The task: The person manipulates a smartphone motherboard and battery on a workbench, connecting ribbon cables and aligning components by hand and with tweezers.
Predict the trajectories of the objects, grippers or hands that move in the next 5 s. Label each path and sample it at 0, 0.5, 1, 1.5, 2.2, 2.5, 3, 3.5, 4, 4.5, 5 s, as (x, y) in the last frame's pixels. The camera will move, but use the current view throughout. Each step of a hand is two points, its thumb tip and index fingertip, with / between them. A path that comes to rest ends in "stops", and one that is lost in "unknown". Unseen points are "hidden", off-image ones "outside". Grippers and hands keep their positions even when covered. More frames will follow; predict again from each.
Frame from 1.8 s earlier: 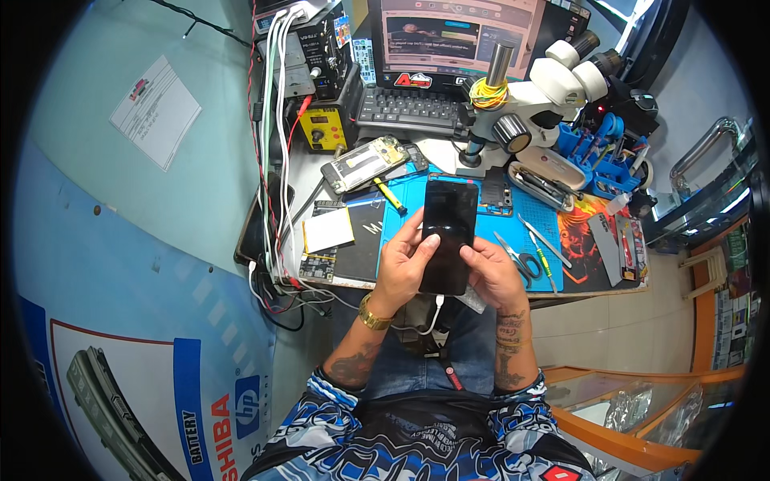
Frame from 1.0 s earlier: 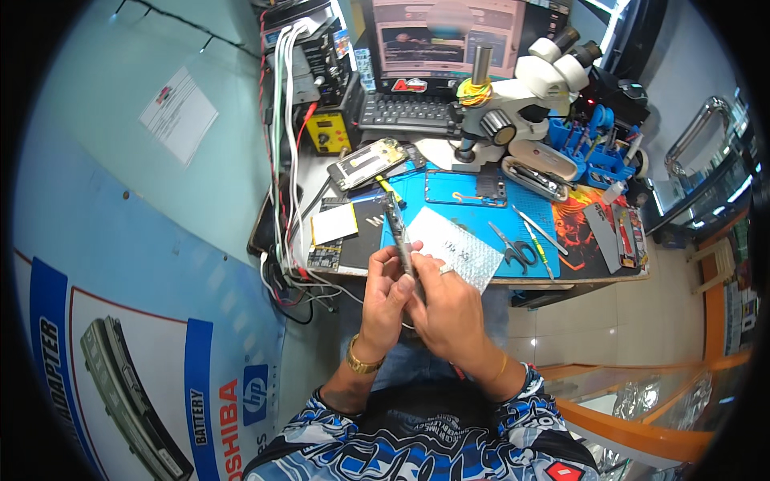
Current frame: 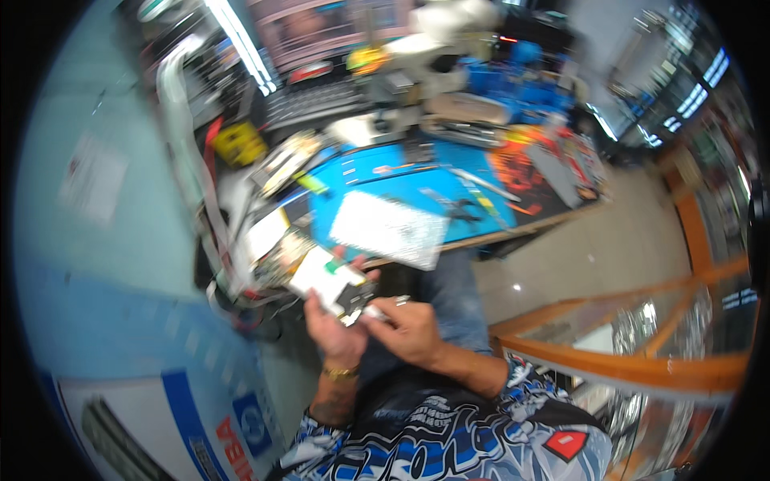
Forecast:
opened black smartphone: (319, 277) (314, 275) (303, 275) (302, 277) (297, 283) (295, 285) (300, 285) (335, 281) (351, 275) (383, 287) (384, 290)
silver phone battery with green pull tab: (320, 277) (319, 276) (306, 276) (307, 280) (301, 285) (298, 287) (304, 288) (339, 286) (356, 284) (386, 299) (389, 301)
smartphone with red patterned back: (580, 165) (580, 165) (580, 165) (573, 156) (584, 153) (585, 160) (587, 154) (579, 149) (571, 157) stops
white charging cable: (373, 313) (346, 309) (342, 304) hidden hidden hidden hidden hidden (303, 293) stops
left hand: (308, 288)/(329, 251) (308, 284)/(320, 250) (294, 282)/(304, 251) (295, 288)/(306, 254) (288, 292)/(300, 261) (286, 294)/(296, 263) (284, 298)/(299, 264) (300, 285)/(343, 257) (321, 279)/(362, 251) (368, 298)/(395, 281) (368, 300)/(397, 280)
right hand: (366, 321)/(371, 309) (364, 317)/(365, 305) (390, 329)/(388, 305) (563, 180)/(582, 164) (604, 164)/(595, 160) (604, 169)/(598, 163) (607, 169)/(602, 162) (590, 172)/(589, 161) (546, 198)/(540, 186) (398, 272)/(395, 263) (403, 270)/(400, 265)

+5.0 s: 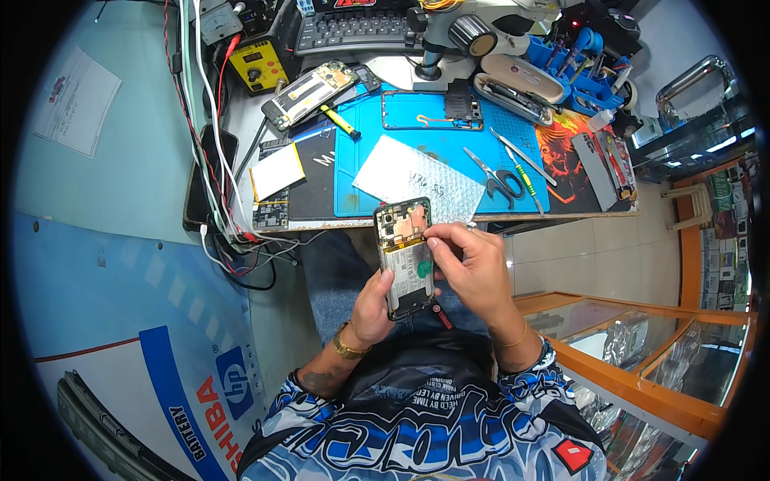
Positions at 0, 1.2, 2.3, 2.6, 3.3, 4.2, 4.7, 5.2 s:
opened black smartphone: (405, 257) (410, 266) (404, 271) (391, 258) (383, 255) (374, 251) (374, 256) (377, 260)
silver phone battery with green pull tab: (408, 271) (412, 278) (407, 286) (393, 269) (389, 263) (384, 253) (383, 262) (386, 267)
green and yellow pry tool: (526, 180) (526, 180) (526, 180) (526, 180) (517, 174) (448, 277) (454, 267) (454, 256)
left hand: (386, 267)/(420, 248) (394, 279)/(424, 256) (387, 285)/(421, 260) (402, 290)/(408, 243) (386, 279)/(406, 236) (397, 264)/(388, 221) (404, 271)/(390, 228) (404, 272)/(394, 237)
right hand: (434, 241)/(431, 234) (436, 249)/(430, 241) (435, 254)/(437, 249) (526, 201)/(532, 189) (526, 183)/(529, 177) (429, 278)/(441, 268) (432, 266)/(443, 250) (437, 260)/(439, 243)

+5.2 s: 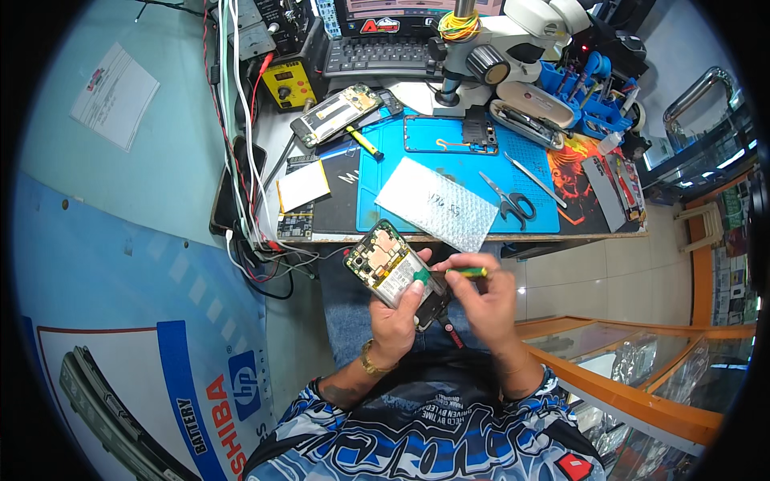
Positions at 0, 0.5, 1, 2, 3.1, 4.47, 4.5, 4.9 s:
opened black smartphone: (395, 273) (402, 275) (407, 256) (436, 200) (439, 190) stops
silver phone battery with green pull tab: (403, 280) (410, 286) (428, 293) (519, 202) (455, 271) hidden hidden hidden
white phone battery with yellow edge: (303, 186) (303, 186) (303, 186) (303, 186) (303, 186) (303, 186) (303, 186) (322, 218)
black battery activation circuit board: (297, 214) (297, 214) (297, 214) (297, 214) (297, 214) (309, 225) (308, 229) (321, 250)
green and yellow pry tool: (467, 272) (478, 257) (471, 282) (563, 211) (563, 219) hidden hidden (588, 198)
left hand: (419, 286)/(412, 253) (423, 287)/(428, 262) (416, 279)/(435, 262) (435, 195)/(450, 179) (441, 274)/(448, 255) (317, 239)/(284, 231) (318, 243)/(284, 234) (314, 255)/(300, 235)
right hand: (451, 275)/(454, 259) (465, 263)/(459, 248) (444, 295)/(444, 271) (543, 202)/(539, 190) (537, 221)/(539, 200) (360, 207)/(346, 179) (348, 213)/(329, 183) (334, 234)/(301, 196)

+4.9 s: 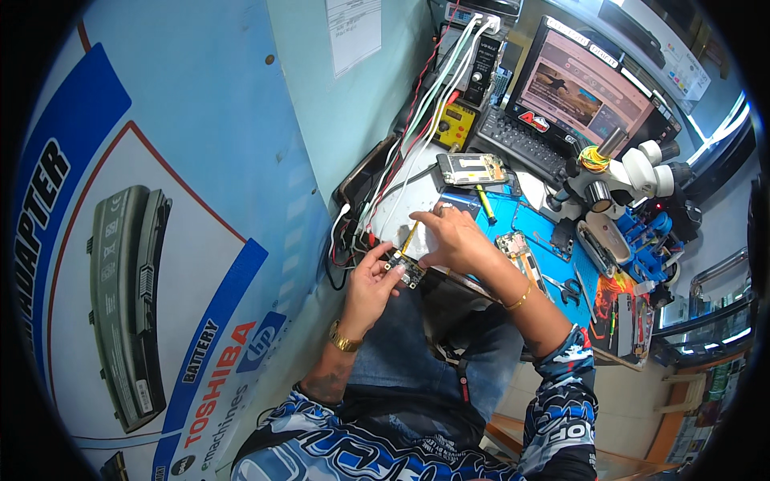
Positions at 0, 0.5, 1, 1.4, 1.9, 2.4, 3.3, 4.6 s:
silver phone battery with green pull tab: hidden hidden hidden (486, 258) (486, 258) (486, 258) (478, 257) (451, 309)
black battery activation circuit board: (407, 268) (410, 274) (411, 278) (389, 275) (385, 262) (399, 260) (417, 250) (419, 262)
left hand: (402, 268)/(394, 246) (402, 271)/(397, 256) (402, 273)/(391, 266) (391, 268)/(381, 256) (373, 257)/(373, 243) (379, 247)/(382, 248) (393, 255)/(395, 257) (395, 266)/(396, 261)
right hand: (427, 261)/(418, 217) (424, 249)/(427, 234) (424, 250)/(419, 231) (394, 272)/(396, 264) (430, 268)/(430, 254) (658, 287)/(658, 287) (485, 274)/(492, 239) (438, 277)/(451, 237)

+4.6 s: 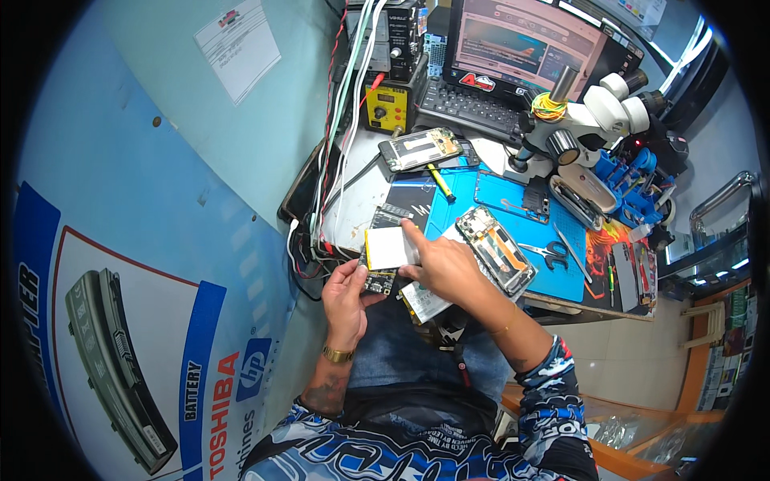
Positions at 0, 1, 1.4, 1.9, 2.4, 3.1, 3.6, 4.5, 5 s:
silver phone battery with green pull tab: (426, 301) (457, 165) (490, 193) (504, 344) (435, 326) (402, 294) (408, 303) (409, 283) (405, 266)
white phone battery with yellow edge: (390, 248) (430, 143) (435, 151) stops
black battery activation circuit board: (384, 259) (382, 251) (376, 246) (398, 252) (403, 257) (399, 255) (399, 255) (399, 255) (382, 261)
left hand: (360, 268)/(362, 262) (362, 274)/(362, 262) (352, 270)/(354, 258) (364, 271)/(366, 257) (373, 273)/(371, 262) (380, 298)/(383, 285) (387, 314)/(387, 302) (384, 297)/(389, 301) (376, 276)/(375, 273)
right hand: (405, 270)/(411, 225) (447, 148)/(452, 150) (482, 171)/(480, 164) (513, 337)/(507, 324) (457, 331)/(430, 313) (409, 326)/(397, 289) (417, 330)/(403, 293) (420, 310)/(397, 291) (416, 294)/(400, 268)

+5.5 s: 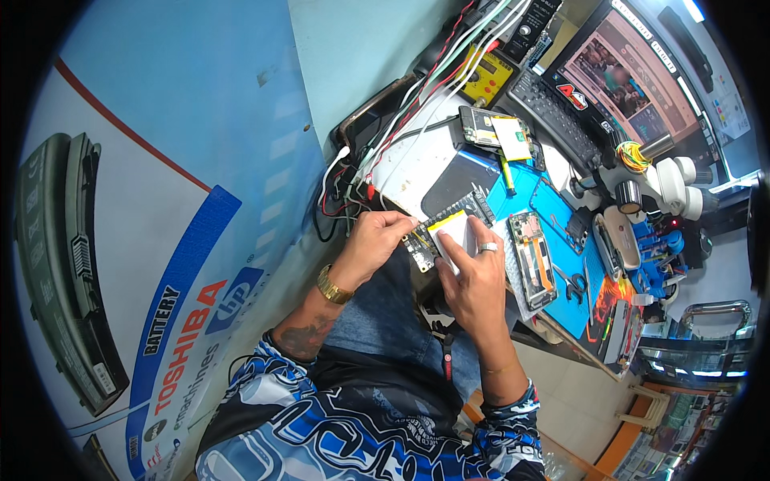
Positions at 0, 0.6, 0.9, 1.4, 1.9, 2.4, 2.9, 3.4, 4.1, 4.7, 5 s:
silver phone battery with green pull tab: (452, 238) (452, 237) (452, 237) (451, 231) (457, 226) (456, 224) (455, 226) (453, 225) (447, 223) stops
black battery activation circuit board: (437, 234) (437, 234) (437, 234) (437, 234) (437, 234) (437, 234) (425, 254) (427, 254) (446, 260) (484, 256) (473, 258)
left hand: (414, 222)/(417, 227) (421, 222)/(420, 229) (421, 221)/(418, 228) (419, 223)/(417, 228) (420, 221)/(421, 229) (419, 222)/(422, 229) (418, 220)/(421, 228) (400, 218)/(412, 228) (393, 248)/(396, 245) (355, 309)/(360, 281) (423, 271)/(418, 256)
right hand: (445, 266)/(446, 235) (445, 265)/(447, 233) (445, 265)/(446, 233) (449, 262)/(448, 228) (455, 266)/(441, 228) (457, 264)/(440, 227) (452, 269)/(429, 228) (450, 260)/(428, 227) (447, 255)/(428, 224) (439, 245)/(430, 214) (440, 245)/(428, 214)

